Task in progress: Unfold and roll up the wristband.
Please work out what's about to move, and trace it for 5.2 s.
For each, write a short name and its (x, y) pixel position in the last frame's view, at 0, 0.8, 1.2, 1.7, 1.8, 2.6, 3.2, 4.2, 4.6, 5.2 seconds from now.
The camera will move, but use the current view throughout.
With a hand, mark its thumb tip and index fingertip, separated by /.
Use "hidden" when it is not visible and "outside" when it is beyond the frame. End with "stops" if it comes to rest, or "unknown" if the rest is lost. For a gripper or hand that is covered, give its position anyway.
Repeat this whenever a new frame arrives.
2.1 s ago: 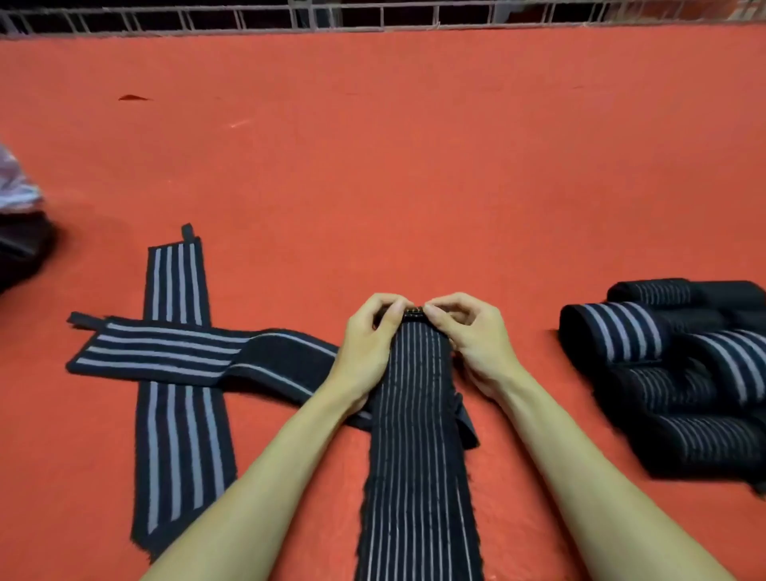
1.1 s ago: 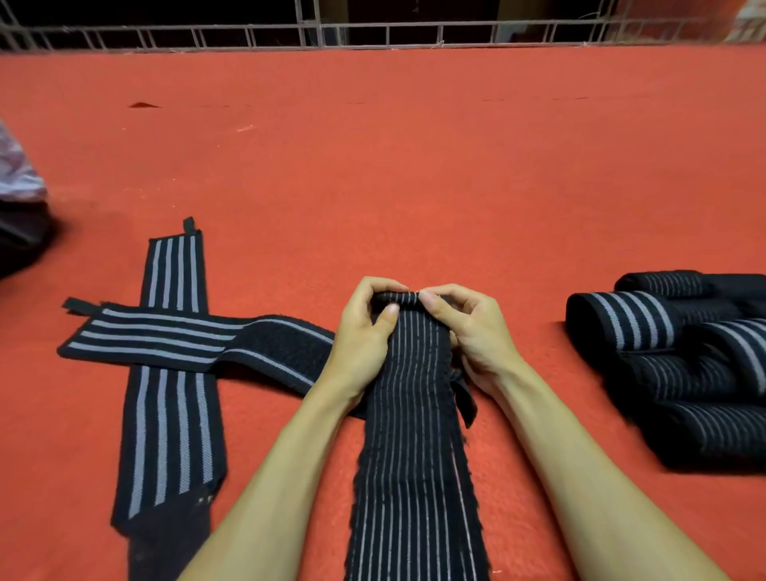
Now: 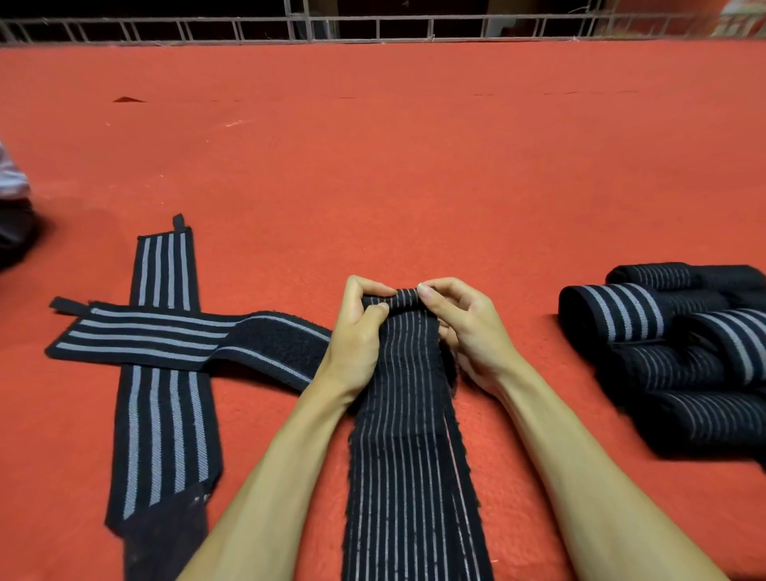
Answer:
black wrap with thin pinstripes: (407, 419) (405, 422) (401, 418) (402, 416) (402, 414) (397, 408) (368, 381) (411, 360) (407, 344) (387, 341)
left hand: (384, 301)/(392, 296) (386, 289)/(400, 295) (382, 291)/(391, 276) (395, 295)/(389, 276) (393, 277)/(391, 283) (388, 309)/(389, 259) (306, 273)/(309, 272) (415, 282)/(412, 257) (408, 295)/(402, 260) (367, 269)/(370, 262)
right hand: (417, 289)/(412, 295) (411, 322)/(408, 298) (420, 288)/(404, 299) (418, 300)/(413, 280) (416, 305)/(409, 281) (410, 301)/(409, 283) (408, 320)/(399, 282) (427, 272)/(435, 267) (429, 292)/(429, 261) (403, 299)/(408, 308)

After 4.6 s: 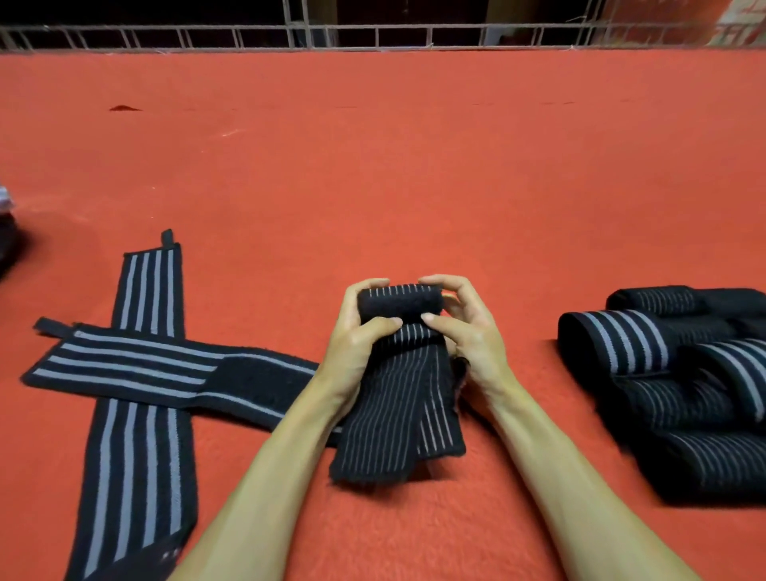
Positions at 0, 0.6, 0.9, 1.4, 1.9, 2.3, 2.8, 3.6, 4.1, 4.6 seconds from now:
black wrap with thin pinstripes: (399, 374) (378, 370) (369, 368) (393, 383) (401, 372) (398, 353) (407, 340) (406, 316) (403, 318) (528, 276)
left hand: (399, 324)/(393, 285) (356, 294)/(360, 286) (342, 292)/(346, 275) (384, 326)/(399, 285) (390, 302)/(388, 299) (389, 324)/(388, 297) (398, 306)/(394, 288) (405, 340)/(401, 290) (396, 328)/(384, 299) (516, 282)/(510, 275)
right hand: (422, 318)/(421, 286) (394, 327)/(399, 337) (386, 331)/(392, 354) (404, 308)/(400, 311) (401, 328)/(418, 304) (417, 286)/(406, 305) (415, 325)/(428, 297) (421, 308)/(421, 290) (412, 328)/(421, 293) (595, 241)/(588, 227)

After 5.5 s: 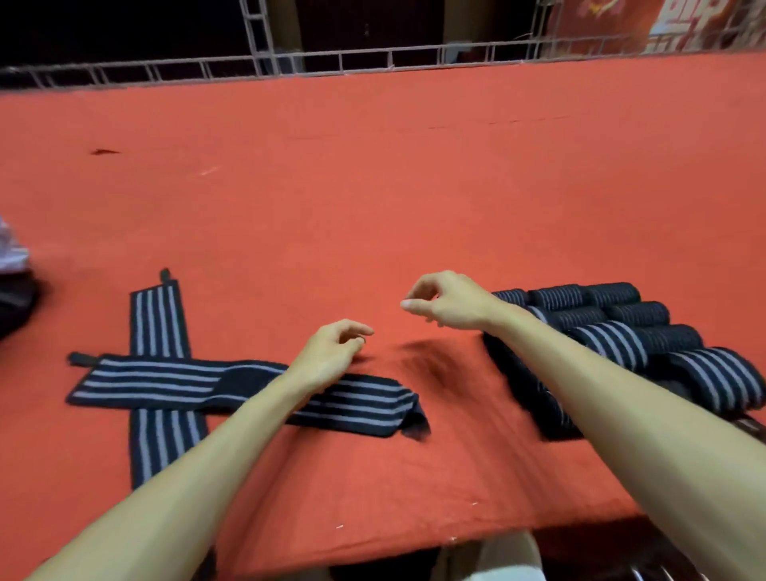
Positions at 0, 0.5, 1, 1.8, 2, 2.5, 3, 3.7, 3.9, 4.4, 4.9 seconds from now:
black wristband with wide grey stripes: (243, 387) (246, 392) (274, 407) (317, 385) (324, 387) (369, 361) (342, 346) (332, 383) (326, 404) (338, 411) (337, 402)
black wristband with wide grey stripes: (165, 422) (165, 422) (165, 422) (165, 422) (165, 422) (165, 422) (165, 422) (165, 422) (165, 422) (165, 422) (145, 426)
left hand: (360, 343)/(376, 336) (304, 393)/(315, 353) (353, 387)/(347, 370) (352, 325)/(344, 334) (376, 289)/(367, 300) (359, 373)/(369, 337) (324, 330)/(335, 318) (308, 381)/(318, 406) (316, 447)/(318, 431) (259, 443)/(252, 459) (166, 405)/(161, 415)
right hand: (400, 305)/(408, 307) (375, 414)/(387, 402) (415, 373)/(436, 370) (411, 296)/(422, 293) (422, 305)/(430, 321) (402, 254)/(397, 226) (351, 243)/(343, 230) (348, 321)/(362, 337) (337, 395)/(352, 401) (334, 395)/(344, 396) (194, 400)/(208, 410)

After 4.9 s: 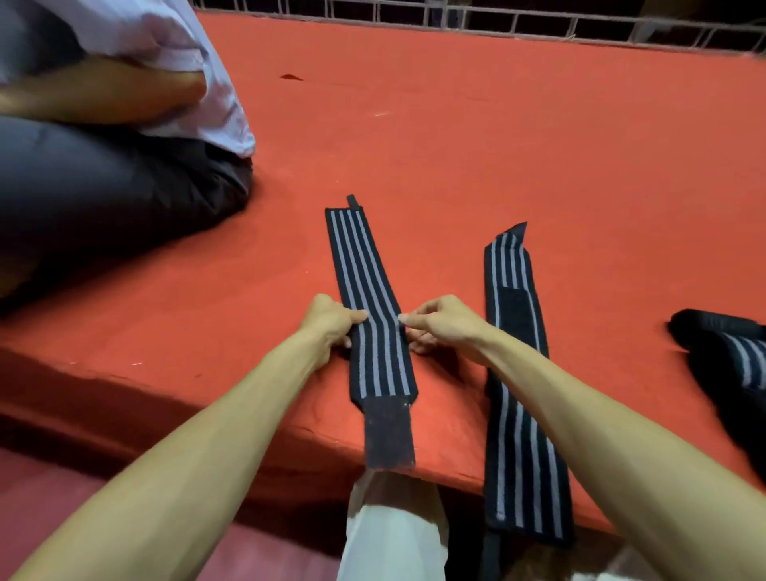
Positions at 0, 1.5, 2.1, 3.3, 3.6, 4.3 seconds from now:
black wristband with wide grey stripes: (376, 323) (522, 278) (544, 247) (700, 377) (621, 360) (704, 432)
left hand: (365, 313)/(353, 320) (468, 231)/(465, 247) (490, 236)/(476, 265) (644, 374)/(638, 378) (593, 351)/(575, 359) (642, 404)/(612, 419)
right hand: (398, 316)/(404, 329) (540, 280)/(526, 225) (577, 156)/(560, 174) (656, 262)/(637, 250) (586, 262)/(579, 254) (629, 387)/(653, 444)

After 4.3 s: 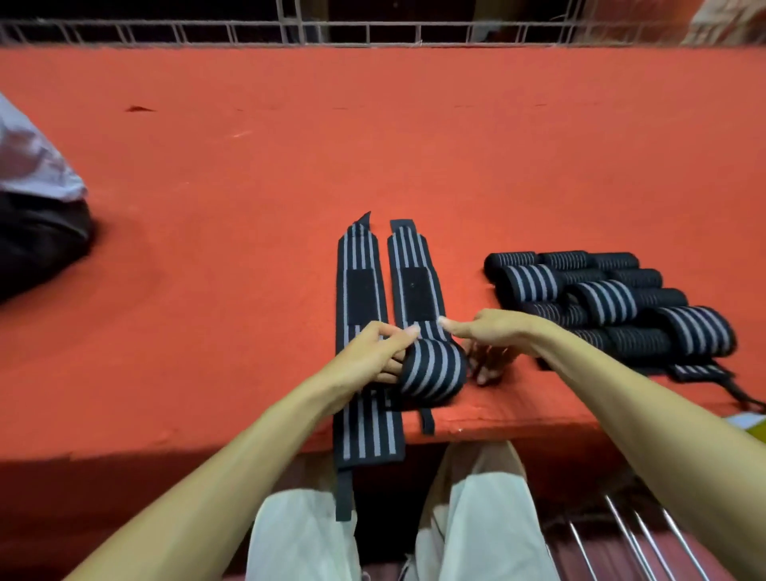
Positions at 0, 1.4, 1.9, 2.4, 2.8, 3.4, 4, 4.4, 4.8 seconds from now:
black wristband with wide grey stripes: (361, 323) (365, 325) (365, 318) (355, 316) (355, 316) (347, 311) (342, 278) hidden hidden
black wristband with wide grey stripes: (425, 329) (429, 324) (429, 318) (410, 295) (390, 314) (389, 312) (383, 273) (409, 240) (428, 276)
left hand: (424, 328)/(412, 346) (349, 245)/(356, 243) (354, 237)/(356, 241) (376, 224)/(379, 226) (341, 241)/(337, 233) (345, 228)/(344, 233) (347, 137)/(343, 141) outside outside/(406, 3)
right hand: (433, 320)/(464, 359) (409, 229)/(417, 232) (413, 216)/(415, 221) (387, 200)/(388, 201) (361, 233)/(367, 235) (368, 229)/(371, 232) (375, 142)/(379, 138) outside outside

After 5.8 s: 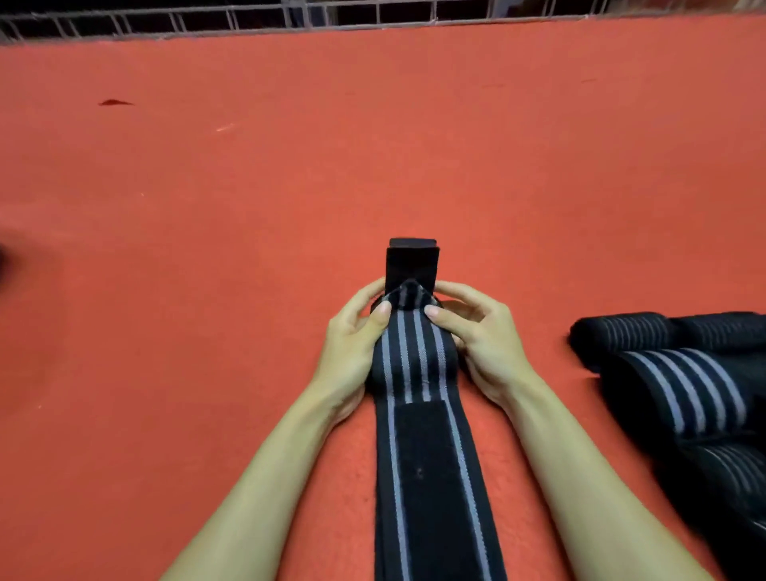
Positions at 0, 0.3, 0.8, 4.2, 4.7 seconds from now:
black wristband with wide grey stripes: (382, 503) (384, 501) (382, 518) hidden (360, 541)
left hand: (393, 304)/(401, 282) (388, 300)/(407, 286) (410, 326)/(396, 283) unknown
right hand: (428, 313)/(425, 287) (428, 306)/(425, 287) (441, 288)/(427, 290) unknown

